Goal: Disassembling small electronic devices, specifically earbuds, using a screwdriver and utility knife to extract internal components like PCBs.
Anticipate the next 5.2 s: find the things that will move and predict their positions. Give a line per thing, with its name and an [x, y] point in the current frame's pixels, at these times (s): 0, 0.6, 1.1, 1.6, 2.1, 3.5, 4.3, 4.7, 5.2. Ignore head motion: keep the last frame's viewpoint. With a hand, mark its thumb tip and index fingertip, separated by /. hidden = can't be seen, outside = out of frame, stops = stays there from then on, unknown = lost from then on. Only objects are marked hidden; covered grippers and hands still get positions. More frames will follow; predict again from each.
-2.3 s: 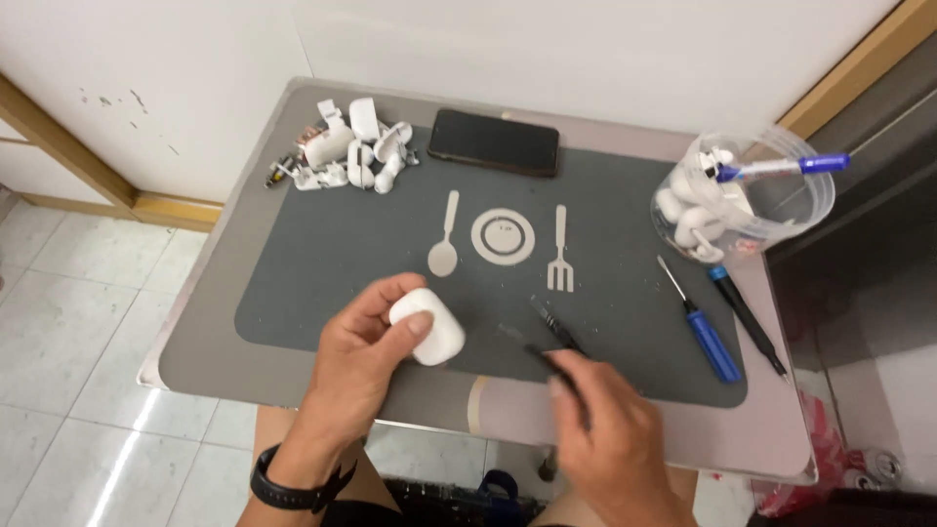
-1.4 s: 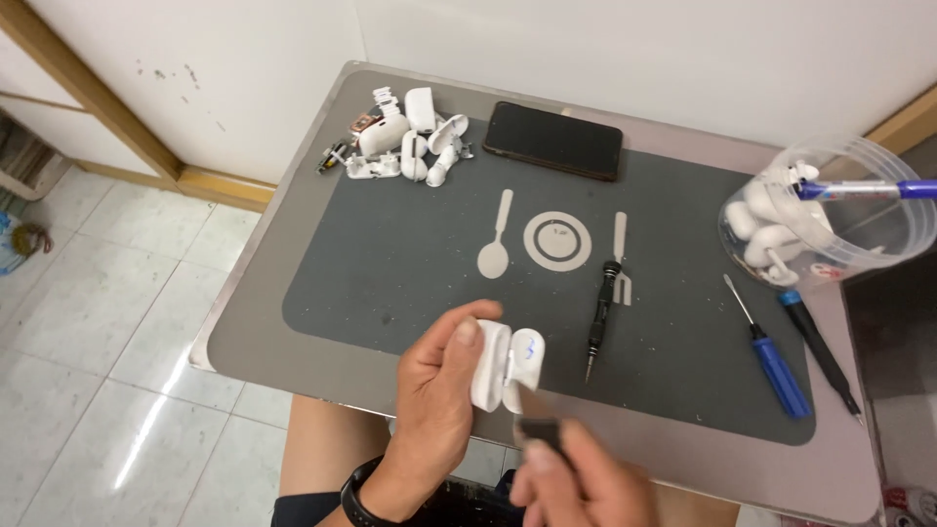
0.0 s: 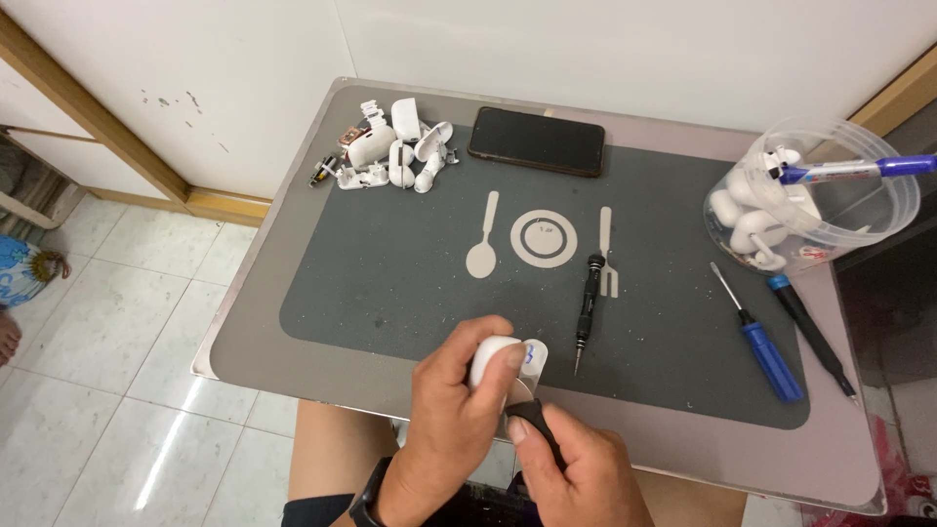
white earbud case outer shell: [493, 362] [464, 324] [399, 328] [399, 364] [376, 202] stops
earbud case inner assembly with red circuit board: hidden hidden [473, 321] [473, 321] [473, 321] [513, 375] [490, 363] [486, 337] [505, 318]
white earbud case lid: [533, 362] [510, 336] [493, 316] [493, 316] [493, 316] [544, 378] [524, 350] [547, 351] [548, 367]
black-handled pry knife: [533, 422] [510, 362] [632, 342] [681, 350] [698, 352] [677, 354] stops
left hand: [514, 351]/[512, 337] [461, 303]/[449, 279] [381, 278]/[427, 284] [410, 341]/[425, 320] [374, 271]/[363, 235] [502, 394]/[515, 343] [482, 388]/[480, 320] [474, 346]/[477, 301] [546, 358]/[569, 342]
right hand: [521, 428]/[555, 469] [501, 375]/[524, 395] [613, 351]/[621, 330] [660, 350]/[652, 391] [674, 354]/[660, 389] [553, 400]/[548, 343] [530, 370]/[557, 331] [559, 368]/[557, 338] [655, 379]/[677, 326]

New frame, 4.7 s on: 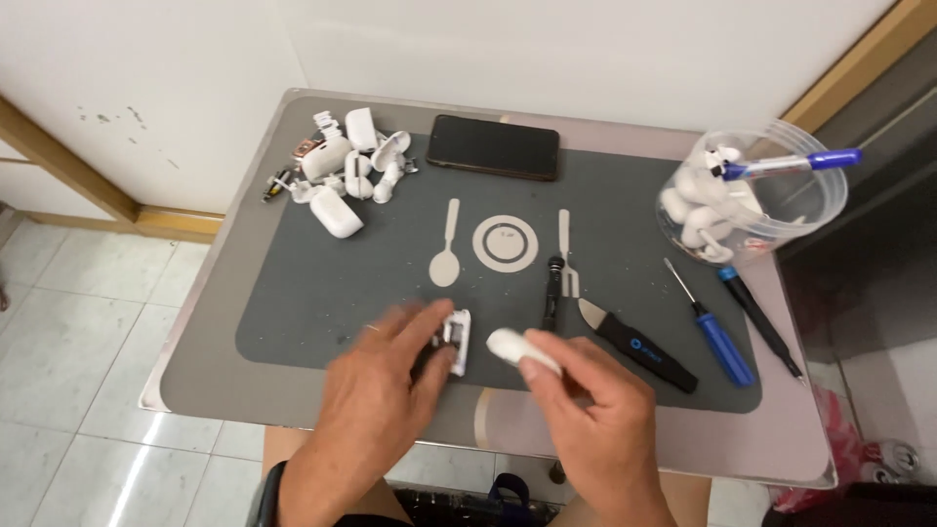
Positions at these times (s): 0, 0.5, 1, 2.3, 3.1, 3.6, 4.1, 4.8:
white earbud case lid: [517, 350] [519, 366] [514, 332] [518, 380] [519, 388] [522, 392] [522, 394] [522, 386]
black-handled pry knife: [640, 346] [640, 346] [644, 370] [607, 446] [593, 440] [593, 439] [590, 438] [592, 427]
left hand: [444, 350]/[444, 304] [515, 358]/[538, 340] [501, 322]/[515, 294] [514, 305]/[537, 281] [525, 315]/[541, 281] [532, 318]/[544, 284] [533, 323]/[544, 286] [530, 327]/[541, 290]
right hand: [529, 367]/[525, 336] [622, 370]/[640, 317] [624, 376]/[638, 344] [586, 445]/[584, 410] [574, 444]/[575, 415] [574, 443]/[575, 417] [573, 443]/[575, 418] [571, 436]/[579, 411]

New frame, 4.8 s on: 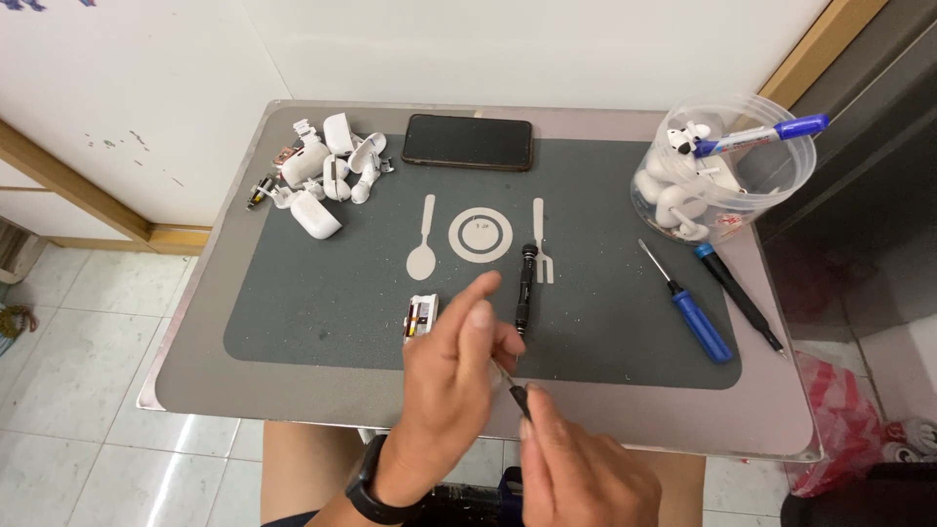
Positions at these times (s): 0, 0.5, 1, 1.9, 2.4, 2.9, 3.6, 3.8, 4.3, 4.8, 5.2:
earbud case inner assembly with red circuit board: [420, 316] [420, 316] [420, 316] [420, 316] [420, 316] [420, 316] [420, 316] [420, 316] [420, 316] [423, 328] [471, 353]
white earbud case lid: [489, 373] [491, 369] [504, 362] [499, 346] [502, 327] [500, 340] [259, 162] [280, 205] stops
black-handled pry knife: [523, 401] [524, 399] [545, 395] [542, 411] [535, 353] [547, 319] [638, 329] [641, 328] [627, 351] [613, 375] [597, 304]
left hand: [483, 313]/[500, 279] [472, 289]/[508, 284] [501, 287]/[531, 327] [492, 270]/[519, 319] [468, 275]/[525, 274] [491, 281]/[517, 291] [280, 169]/[292, 163] [301, 148]/[291, 127] [399, 344]/[370, 301] [433, 344]/[424, 298] [458, 364]/[484, 338]
right hand: [534, 418]/[539, 393] [528, 419]/[532, 388] [541, 413]/[524, 403] [530, 387]/[511, 418] [498, 343]/[507, 357] [523, 320]/[532, 358] [612, 320]/[604, 302] [621, 323]/[611, 304] [724, 312]/[713, 308] [602, 390]/[583, 355] [617, 322]/[631, 293]

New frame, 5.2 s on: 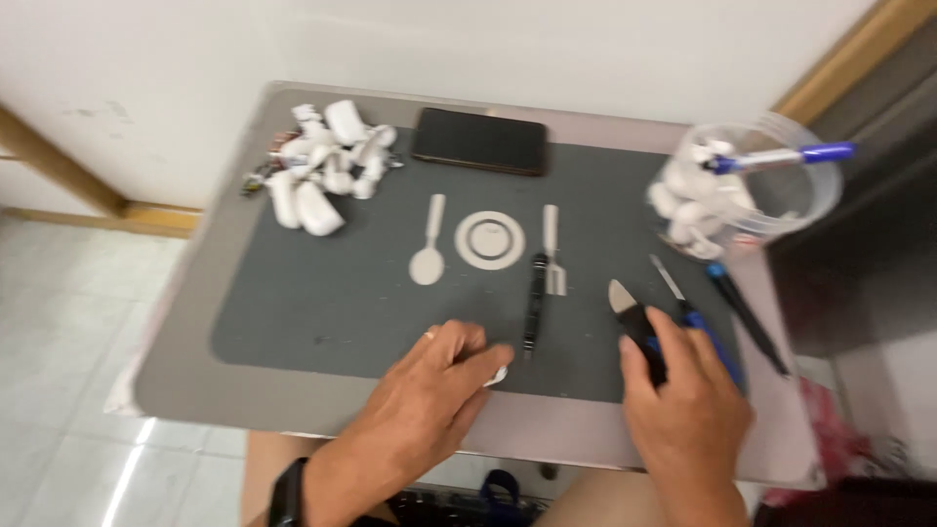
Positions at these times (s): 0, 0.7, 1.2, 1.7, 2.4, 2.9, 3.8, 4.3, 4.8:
earbud case inner assembly with red circuit board: [495, 373] [463, 383] [454, 354] stops
black-handled pry knife: [640, 332] [678, 341] stops
black precision screwdriver: [534, 303] [538, 306] [518, 300] [478, 313] [489, 308] [484, 318] [428, 299] [430, 298] [411, 297]
left hand: [474, 380]/[504, 355] [464, 396]/[459, 366] [450, 362]/[450, 341] [449, 365]/[453, 346] [450, 367]/[453, 347] [455, 372]/[453, 347] [454, 375]/[445, 354] [453, 376]/[447, 363] [454, 374]/[443, 350]
right hand: [638, 342]/[654, 313] [561, 284]/[578, 218] [549, 301]/[561, 264] [546, 294]/[557, 296] [531, 303]/[542, 311] [492, 308]/[526, 334] [489, 316]/[458, 278] [480, 320]/[448, 284] [489, 317]/[458, 263]

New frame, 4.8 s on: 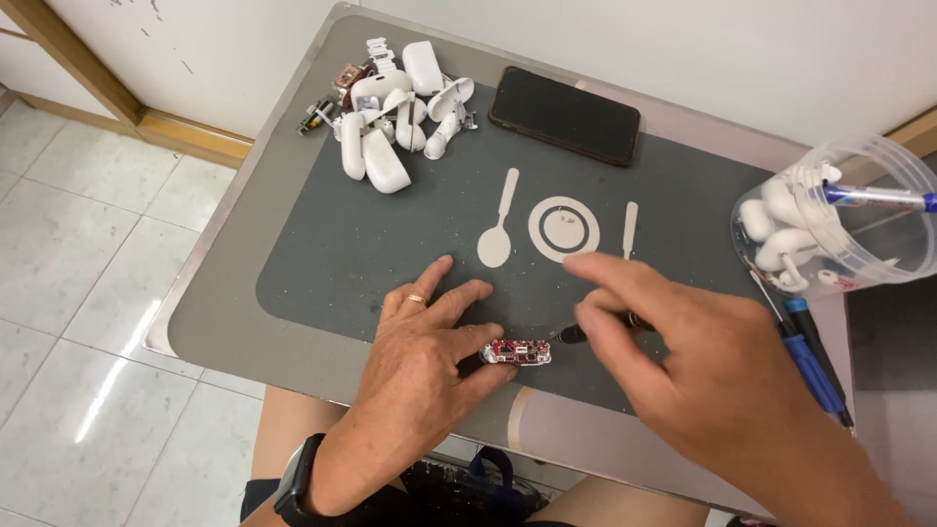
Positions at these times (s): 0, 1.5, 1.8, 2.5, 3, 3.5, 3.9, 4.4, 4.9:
earbud case inner assembly with red circuit board: [517, 353] [518, 354] [516, 355] [516, 355] [517, 356] [526, 359] [537, 363] [548, 369] [566, 373]
black precision screwdriver: [600, 326] [593, 329] [604, 326] [594, 336] [597, 334] [595, 337] [622, 336] [620, 347] [676, 348]
left hand: [509, 370]/[500, 342] [507, 370]/[504, 342] [506, 365]/[501, 347] [506, 367]/[503, 343] [505, 369]/[503, 343] [542, 373]/[536, 329] [553, 362]/[556, 344] [553, 364]/[555, 347] [546, 354]/[553, 361]
right hand: [590, 329]/[566, 262] [575, 336]/[547, 246] [568, 324]/[561, 263] [588, 350]/[551, 255] [589, 345]/[552, 258] [590, 335]/[548, 259] [597, 331]/[576, 263] [601, 347]/[571, 277] [673, 359]/[664, 287]

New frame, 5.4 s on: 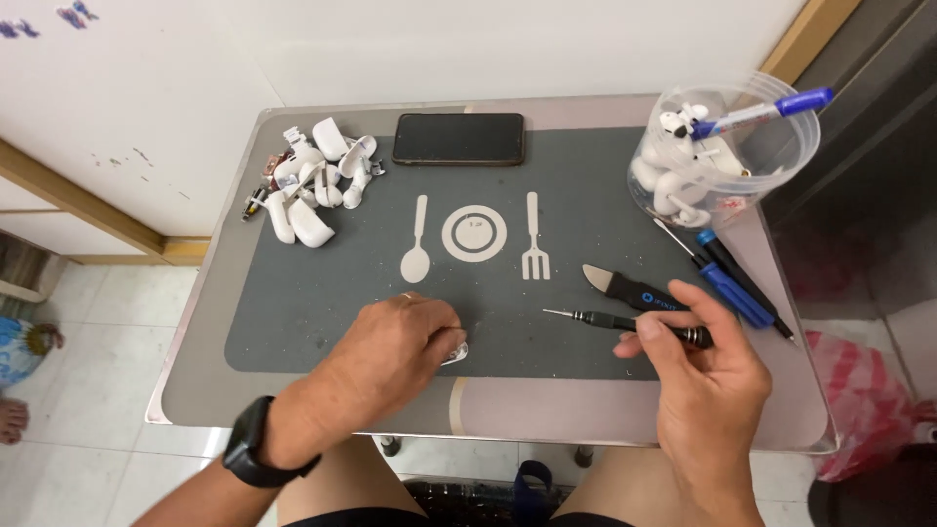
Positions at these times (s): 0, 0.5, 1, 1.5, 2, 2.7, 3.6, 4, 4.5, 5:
earbud case inner assembly with red circuit board: [452, 353] [452, 353] [430, 349] [409, 358] [405, 359] [381, 368] [380, 364] [381, 364] [377, 366] [365, 370]
black precision screwdriver: [630, 324] [629, 343] [549, 346] [445, 337] [437, 338] hidden hidden hidden hidden hidden
left hand: [453, 331]/[438, 350] [458, 222]/[438, 243] [440, 377]/[430, 339] [429, 373]/[426, 357] [425, 372]/[422, 358] [418, 370]/[425, 354] [417, 363]/[424, 355] [411, 360]/[414, 365] [416, 366]/[422, 349] [401, 361]/[410, 366]
right hand: [644, 319]/[666, 285] [656, 322]/[672, 290] [567, 320]/[582, 284] [447, 314]/[446, 276] [443, 315]/[442, 274] [395, 307]/[391, 337] [359, 324]/[333, 319] [376, 338]/[337, 343] [364, 317]/[374, 341] [367, 354]/[331, 336]

